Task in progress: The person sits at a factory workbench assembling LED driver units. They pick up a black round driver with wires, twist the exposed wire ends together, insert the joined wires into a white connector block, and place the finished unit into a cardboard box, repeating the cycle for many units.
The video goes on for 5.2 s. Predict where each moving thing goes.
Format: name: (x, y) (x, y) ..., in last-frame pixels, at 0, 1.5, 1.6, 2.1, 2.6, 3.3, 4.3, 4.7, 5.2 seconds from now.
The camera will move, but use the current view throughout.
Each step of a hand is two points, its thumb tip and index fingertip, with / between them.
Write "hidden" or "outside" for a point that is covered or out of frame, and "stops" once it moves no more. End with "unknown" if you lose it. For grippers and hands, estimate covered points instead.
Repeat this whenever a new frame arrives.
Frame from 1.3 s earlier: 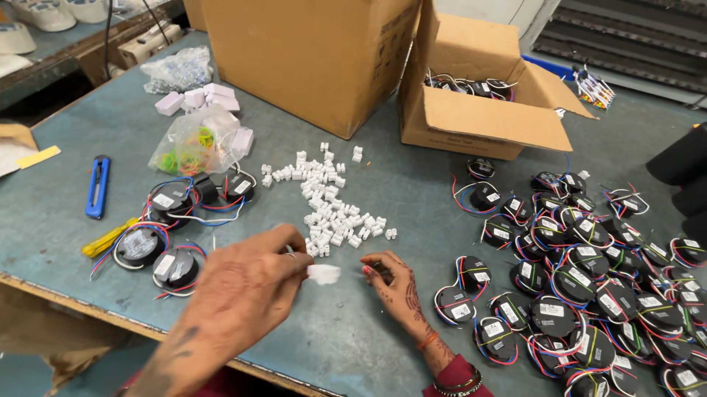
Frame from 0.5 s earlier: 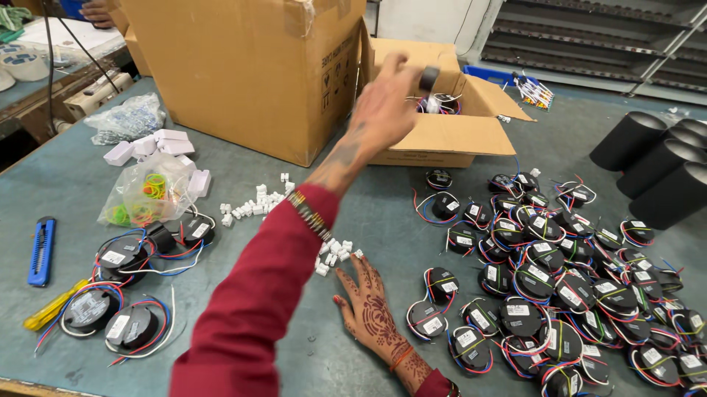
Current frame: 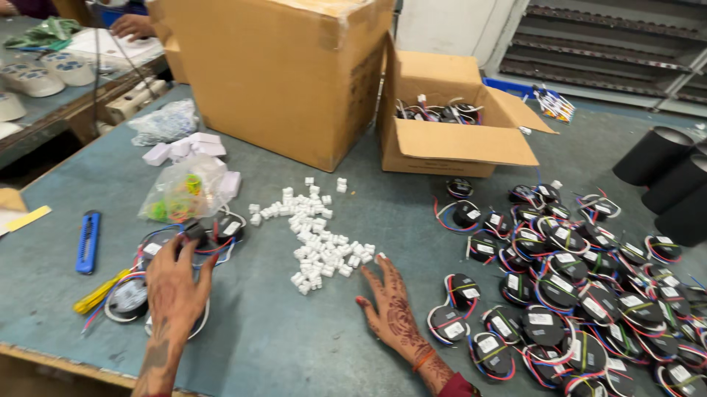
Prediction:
black round driver with wires: (182, 312) (182, 312) (182, 312) (263, 308) (280, 310) hidden (183, 300) (166, 317) (129, 333)
bunch of white connector blocks: (329, 259) (359, 265) (360, 269) (371, 269) stops
left hand: (217, 255)/(199, 235) (252, 286)/(252, 270) (252, 285)/(250, 275) (325, 306)/(320, 275) (331, 325)/(325, 290) (260, 314)/(270, 298) (260, 327)/(251, 321) (311, 327)/(310, 311) (325, 315)/(339, 297)
right hand: (360, 299)/(366, 266) (353, 288)/(351, 267) (359, 286)/(358, 266) (364, 288)/(354, 273) (348, 310)/(338, 288) (350, 308)/(339, 304) (358, 302)/(350, 291) (333, 338)/(324, 317) (367, 300)/(362, 287)

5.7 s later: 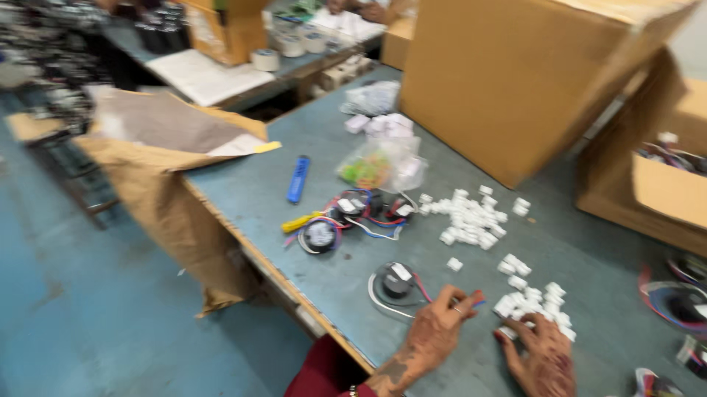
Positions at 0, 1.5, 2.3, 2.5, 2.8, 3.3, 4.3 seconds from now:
white connector block: hidden (486, 339) (483, 334) (485, 332) (508, 323) (491, 327) (489, 334)
left hand: (460, 316)/(479, 297) (467, 333)/(467, 328) (466, 330)/(466, 328) (468, 327)/(469, 327) (446, 302)/(455, 283) (449, 307)/(451, 301) (459, 322)/(465, 318)
right hand: (498, 336)/(506, 323) (490, 349)/(484, 334) (483, 340)/(477, 328) (483, 339)/(478, 326) (503, 331)/(501, 312) (494, 333)/(486, 317) (492, 339)/(485, 325)

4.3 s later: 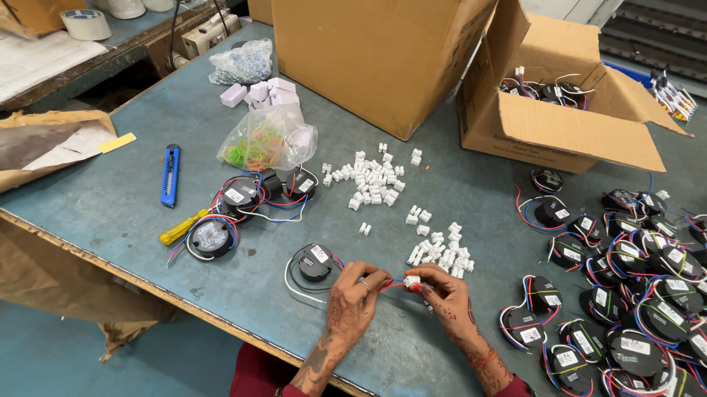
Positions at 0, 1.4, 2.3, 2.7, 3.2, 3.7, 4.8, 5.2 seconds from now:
black round driver with wires: (315, 261) (293, 297) hidden hidden hidden hidden hidden hidden
white connector block: (412, 282) (265, 260) hidden hidden hidden hidden hidden hidden
black round driver with wires: (271, 184) (271, 184) (271, 184) (271, 184) (271, 184) (279, 194) (321, 249) (321, 249)
black round driver with wires: (302, 184) (302, 184) (302, 184) (302, 184) (302, 184) (310, 196) (320, 209) (320, 209)
left hand: (383, 282)/(387, 276) (274, 287)/(275, 267) (519, 121)/(525, 98) (280, 219)/(278, 204) (302, 216)/(290, 194) (306, 232)/(303, 221) (310, 322)/(324, 291) (323, 290)/(319, 266)
right hand: (415, 286)/(408, 275) (400, 283)/(418, 247) (393, 283)/(412, 243) (406, 272)/(418, 238) (411, 274)/(424, 236) (411, 272)/(422, 239) (380, 312)/(372, 297) (382, 312)/(371, 297)

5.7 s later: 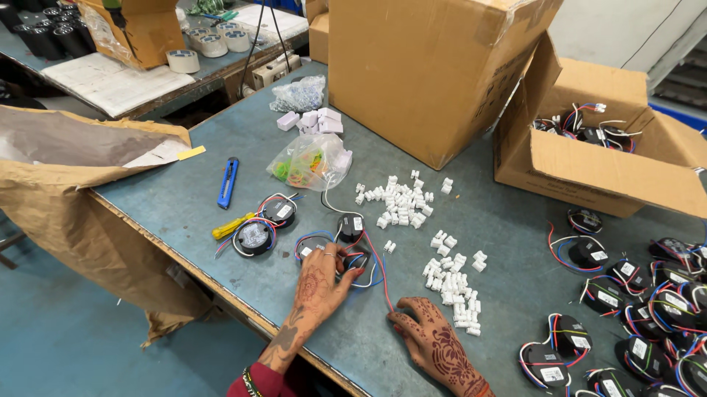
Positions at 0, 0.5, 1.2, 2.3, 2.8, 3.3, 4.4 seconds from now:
black round driver with wires: (353, 259) (355, 258) (349, 293) (412, 306) (379, 305) (336, 293) (346, 293)
left hand: (356, 273)/(342, 254) (343, 265)/(339, 250) (349, 274)/(352, 284) (417, 344)/(405, 295) (381, 327)/(383, 288) (339, 315)/(350, 274) (431, 297)/(432, 293)
right hand: (400, 333)/(392, 317) (400, 332)/(390, 315) (400, 328)/(391, 306) (431, 298)/(422, 302) (443, 299)/(433, 297) (442, 298)/(434, 292) (446, 296)/(442, 289)

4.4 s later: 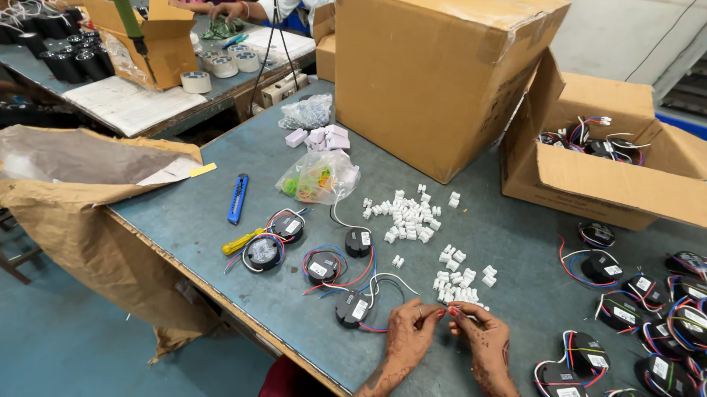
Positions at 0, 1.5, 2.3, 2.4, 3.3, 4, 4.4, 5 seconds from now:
right hand: (456, 312)/(451, 305) (467, 318)/(458, 304) (453, 325)/(449, 305) (454, 325)/(450, 305) (462, 324)/(452, 307) (457, 331)/(452, 325) (458, 328)/(450, 311) (461, 324)/(454, 308)

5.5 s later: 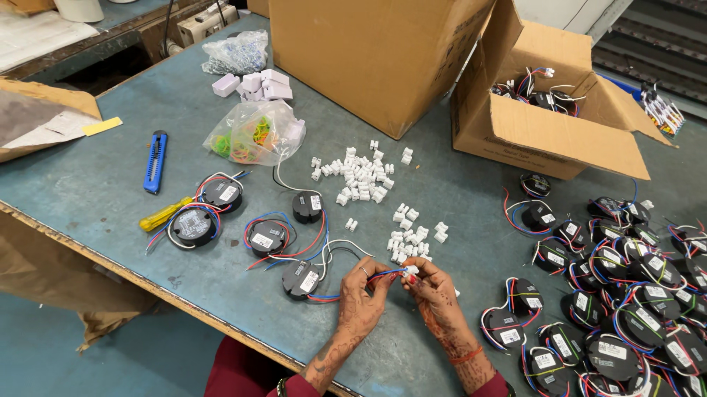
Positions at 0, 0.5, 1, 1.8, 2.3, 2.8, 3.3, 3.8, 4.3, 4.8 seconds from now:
black round driver with wires: (300, 279) (300, 279) (300, 278) (302, 279) (306, 274) (302, 274) (401, 197) (581, 57) hidden hidden
white connector block: (411, 271) (410, 271) (409, 269) (411, 268) (409, 267) (409, 260) (365, 244) (561, 67) (551, 71) (551, 71)
left hand: (391, 274)/(389, 276) (390, 272)/(389, 274) (390, 271)/(385, 275) (392, 273)/(390, 273) (393, 269)/(391, 274) (384, 285)/(384, 282) (356, 272)/(351, 268) (571, 54)/(598, 29) (293, 216)/(295, 206) (322, 224)/(307, 220)
right hand: (411, 280)/(405, 264) (410, 278)/(405, 262) (410, 277)/(404, 261) (413, 272)/(408, 260) (407, 272)/(401, 265) (413, 263)/(407, 255) (390, 272)/(402, 254) (385, 275)/(396, 251) (432, 259)/(438, 250) (433, 259)/(437, 258)

